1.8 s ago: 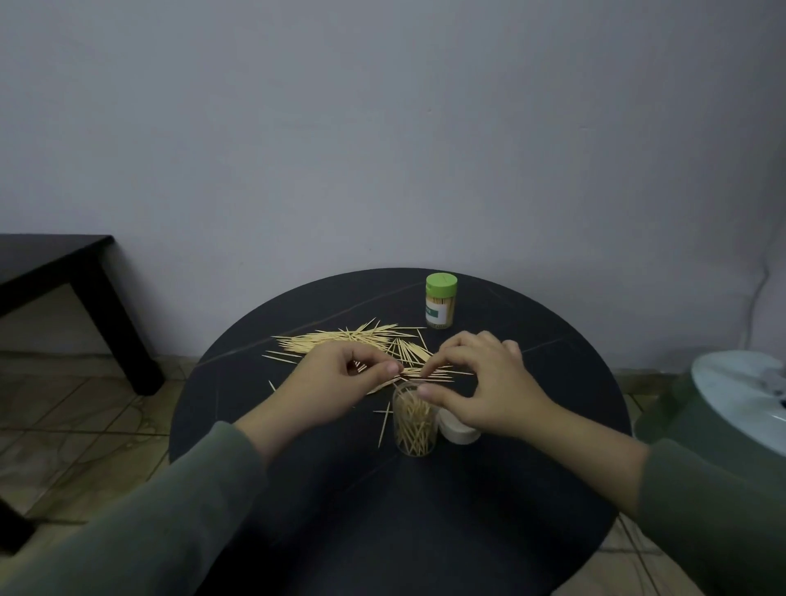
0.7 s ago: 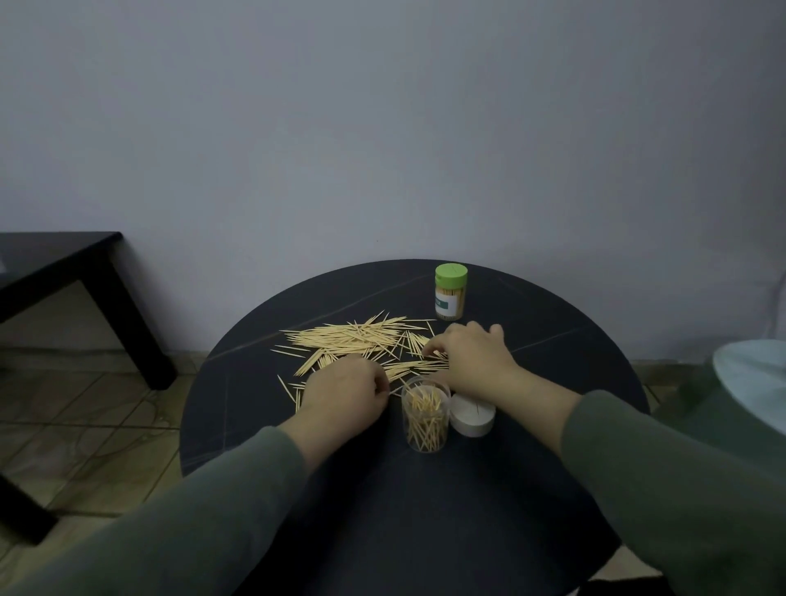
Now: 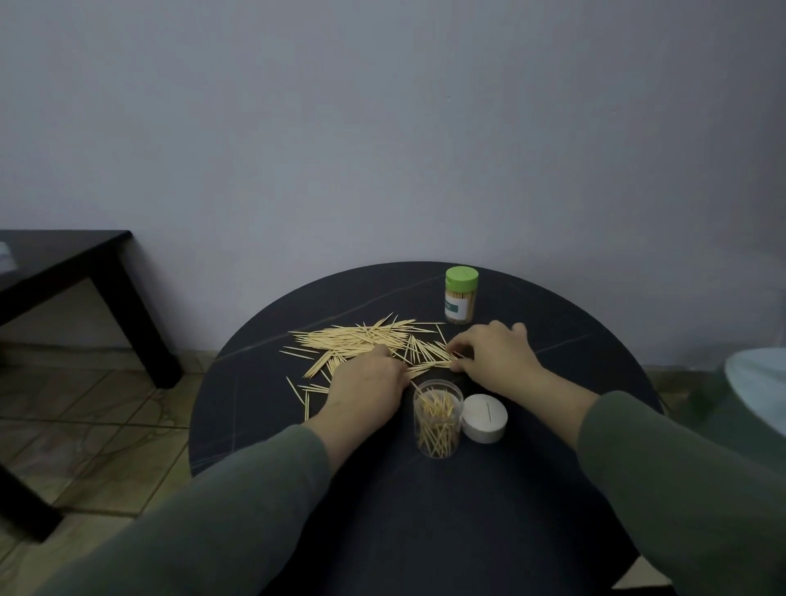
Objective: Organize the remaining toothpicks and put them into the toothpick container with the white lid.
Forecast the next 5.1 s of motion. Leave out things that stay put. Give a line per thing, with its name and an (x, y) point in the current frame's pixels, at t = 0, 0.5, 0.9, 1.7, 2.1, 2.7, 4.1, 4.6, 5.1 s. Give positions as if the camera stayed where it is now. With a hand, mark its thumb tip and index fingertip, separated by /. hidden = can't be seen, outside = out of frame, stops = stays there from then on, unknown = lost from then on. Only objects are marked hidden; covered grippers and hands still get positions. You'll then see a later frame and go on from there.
small bunch of toothpicks: hidden (405, 367) (405, 366) (397, 331) (408, 326) (426, 378) hidden hidden hidden
small bunch of toothpicks: hidden (436, 361) (439, 358) (446, 327) (434, 344) (441, 390) hidden hidden hidden
left hand: (413, 369)/(404, 366) (411, 366)/(402, 362) (408, 361)/(403, 361) (400, 317)/(404, 314) (405, 313)/(414, 309) (429, 368)/(429, 369) (402, 386)/(404, 365) (403, 387)/(396, 362) (405, 371)/(403, 363)
right hand: (448, 356)/(443, 340) (445, 354)/(439, 347) (445, 349)/(443, 345) (441, 332)/(434, 326) (429, 355)/(418, 344) (436, 392)/(427, 376) (468, 389)/(440, 377) (472, 362)/(457, 347) (434, 365)/(431, 352)

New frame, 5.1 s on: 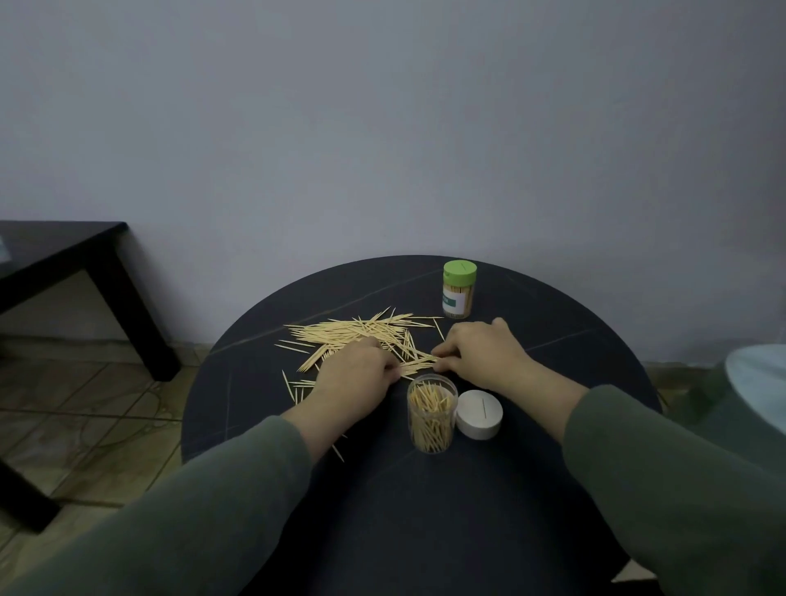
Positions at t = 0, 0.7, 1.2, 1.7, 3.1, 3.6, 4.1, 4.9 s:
small bunch of toothpicks: (405, 369) (405, 365) (402, 352) (405, 314) (428, 386) hidden hidden hidden
small bunch of toothpicks: (426, 358) (437, 360) (450, 341) (448, 327) hidden hidden hidden hidden
left hand: (401, 365)/(399, 358) (396, 361)/(391, 357) (401, 352)/(396, 353) (407, 326)/(410, 330) (415, 386)/(412, 382) (445, 382)/(451, 375) (452, 391)/(478, 390) (451, 396)/(472, 389)
right hand: (430, 359)/(428, 347) (450, 357)/(448, 347) (458, 344)/(451, 337) (446, 316)/(439, 314) (434, 416)/(420, 371) (430, 414)/(420, 375) (434, 423)/(444, 403) (430, 421)/(442, 398)

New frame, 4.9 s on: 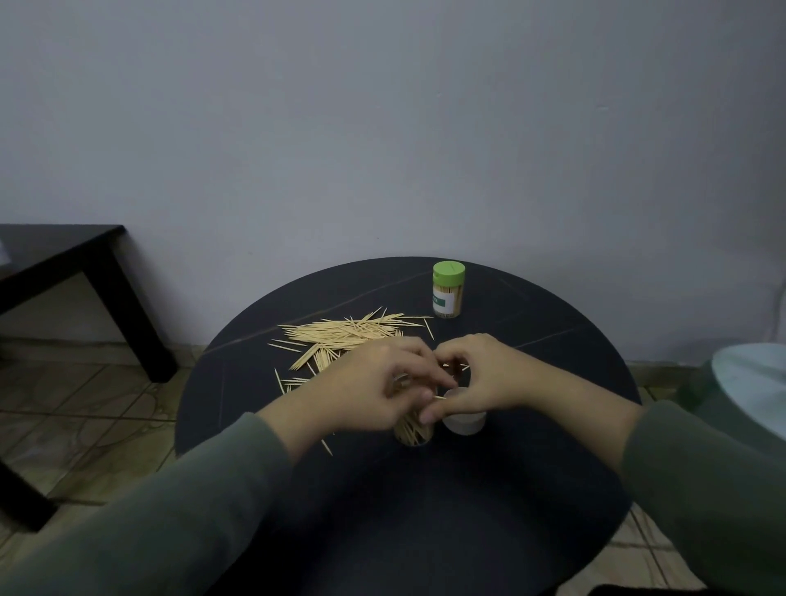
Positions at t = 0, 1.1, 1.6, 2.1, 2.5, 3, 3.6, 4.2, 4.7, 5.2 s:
small bunch of toothpicks: hidden hidden hidden (390, 368) (385, 370) (384, 358) (383, 332) hidden hidden hidden
small bunch of toothpicks: hidden hidden hidden hidden (418, 363) (427, 350) (420, 324) (415, 359) hidden hidden
left hand: (435, 391)/(455, 384) (389, 397)/(388, 391) (386, 363)/(382, 351) (379, 360)/(378, 363) (371, 369)/(370, 357) (373, 361)/(375, 354) (392, 334)/(391, 333) (408, 369)/(411, 333) (406, 377)/(415, 368) (367, 369)/(379, 362)
right hand: (414, 415)/(427, 393) (454, 363)/(448, 357) (414, 361)/(440, 334) (411, 353)/(414, 351) (432, 357)/(433, 344) (441, 363)/(434, 351) (416, 332)/(414, 338) (409, 375)/(411, 373) (419, 415)/(407, 364) (425, 364)/(411, 343)

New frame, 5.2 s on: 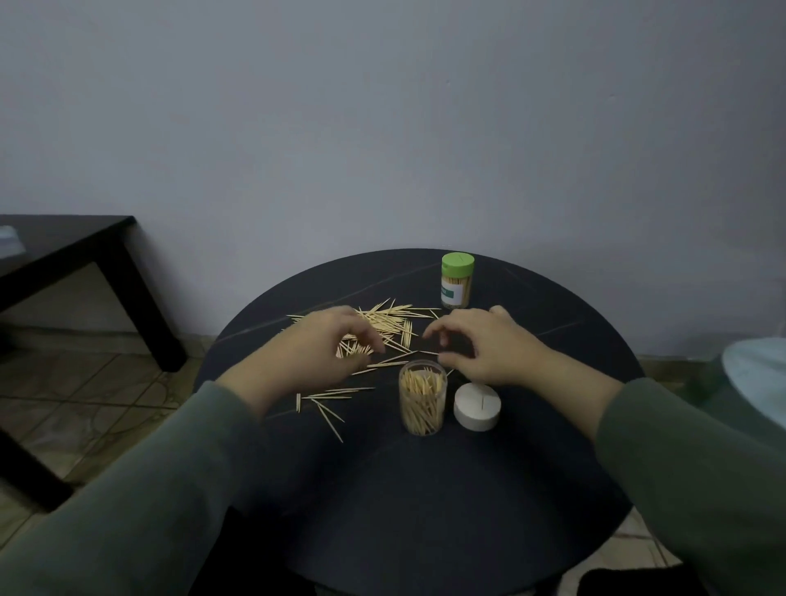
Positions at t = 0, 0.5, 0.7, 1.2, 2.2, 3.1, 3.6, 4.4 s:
pile of loose toothpicks: (365, 328) (365, 328) (365, 328) (365, 328) (365, 328) (350, 327) (357, 333) (350, 339)
left hand: (377, 359)/(389, 351) (320, 400)/(288, 378) (327, 397)/(304, 375) (264, 393)/(243, 387) (322, 366)/(322, 362) (338, 309)/(340, 301) (353, 323)/(356, 313) (311, 342)/(313, 355)
right hand: (434, 354)/(421, 333) (426, 355)/(424, 345) (416, 349)/(415, 346) (397, 351)/(398, 348) (396, 347)/(398, 343) (349, 328)/(355, 300) (373, 332)/(373, 315) (368, 335)/(368, 317)

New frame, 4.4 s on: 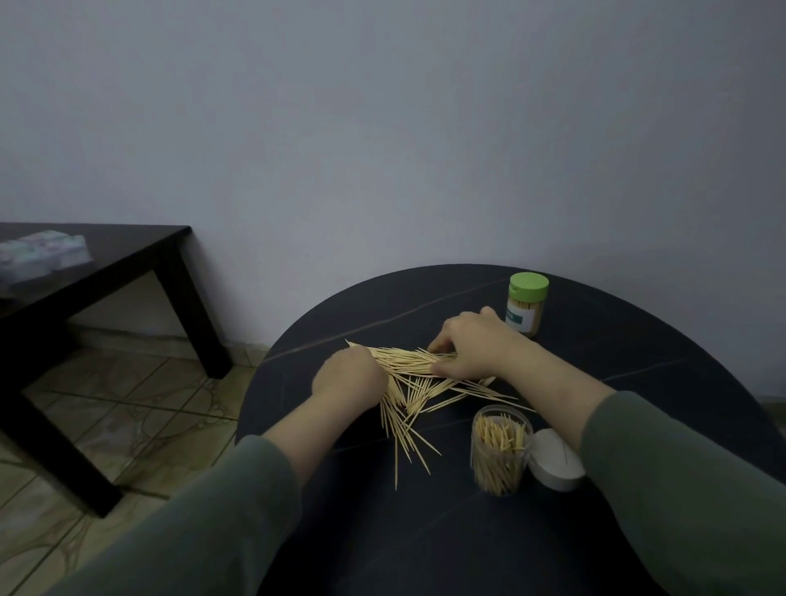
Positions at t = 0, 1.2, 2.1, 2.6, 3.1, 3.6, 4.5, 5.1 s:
small bunch of toothpicks: hidden (408, 357) (420, 358) (423, 352) (463, 322) (497, 375) (491, 418) hidden
small bunch of toothpicks: hidden (450, 358) (484, 358) (488, 345) (509, 320) (515, 365) (505, 419) hidden
pile of loose toothpicks: (410, 371) (430, 376) (463, 379) stops
left hand: (363, 367)/(364, 381) (404, 356)/(425, 342) (414, 362)/(426, 352) (423, 351)/(426, 342) (466, 330)/(474, 326) (501, 389)/(514, 379) (492, 413)/(498, 396) (508, 433)/(523, 401)
right hand: (425, 362)/(423, 342) (453, 354)/(451, 349) (484, 359)/(482, 346) (490, 342)/(486, 337) (509, 323)/(497, 313) (510, 376)/(498, 360) (498, 406)/(489, 385) (491, 456)/(482, 397)

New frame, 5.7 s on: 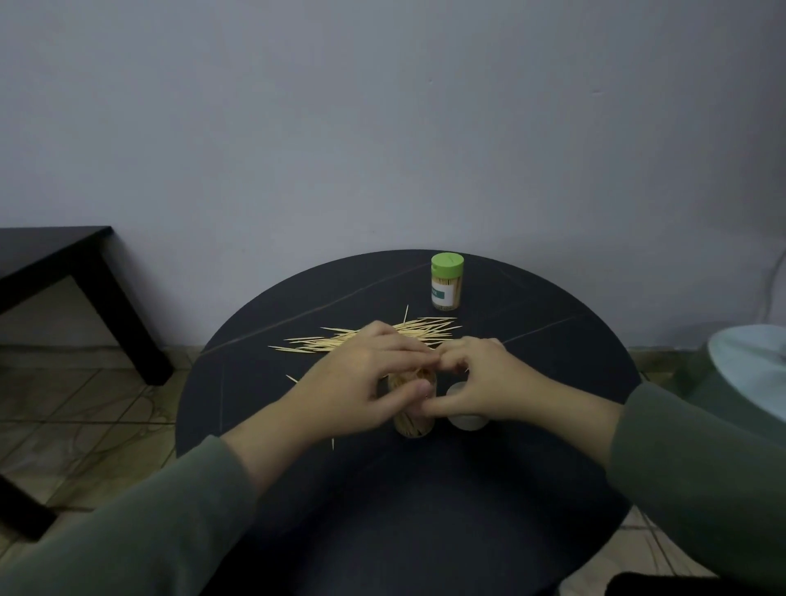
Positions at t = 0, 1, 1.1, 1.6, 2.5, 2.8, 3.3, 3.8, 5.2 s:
small bunch of toothpicks: hidden hidden hidden hidden (366, 354) (365, 347) (375, 329) (395, 334) hidden
small bunch of toothpicks: hidden hidden hidden hidden (416, 342) (419, 334) (428, 306) (457, 293) hidden
left hand: (428, 380)/(442, 354) (367, 355)/(377, 335) (368, 353)/(376, 338) (364, 355)/(374, 340) (373, 348)/(370, 350) (369, 341)/(362, 349) (381, 327)/(384, 324) (399, 338)/(411, 331) (407, 380)/(432, 360)
right hand: (408, 403)/(417, 392) (447, 354)/(444, 351) (435, 352)/(433, 351) (394, 352)/(383, 323) (413, 342)/(414, 327) (421, 334)/(420, 318) (421, 318)/(420, 307) (446, 300)/(440, 288) (407, 408)/(398, 366)

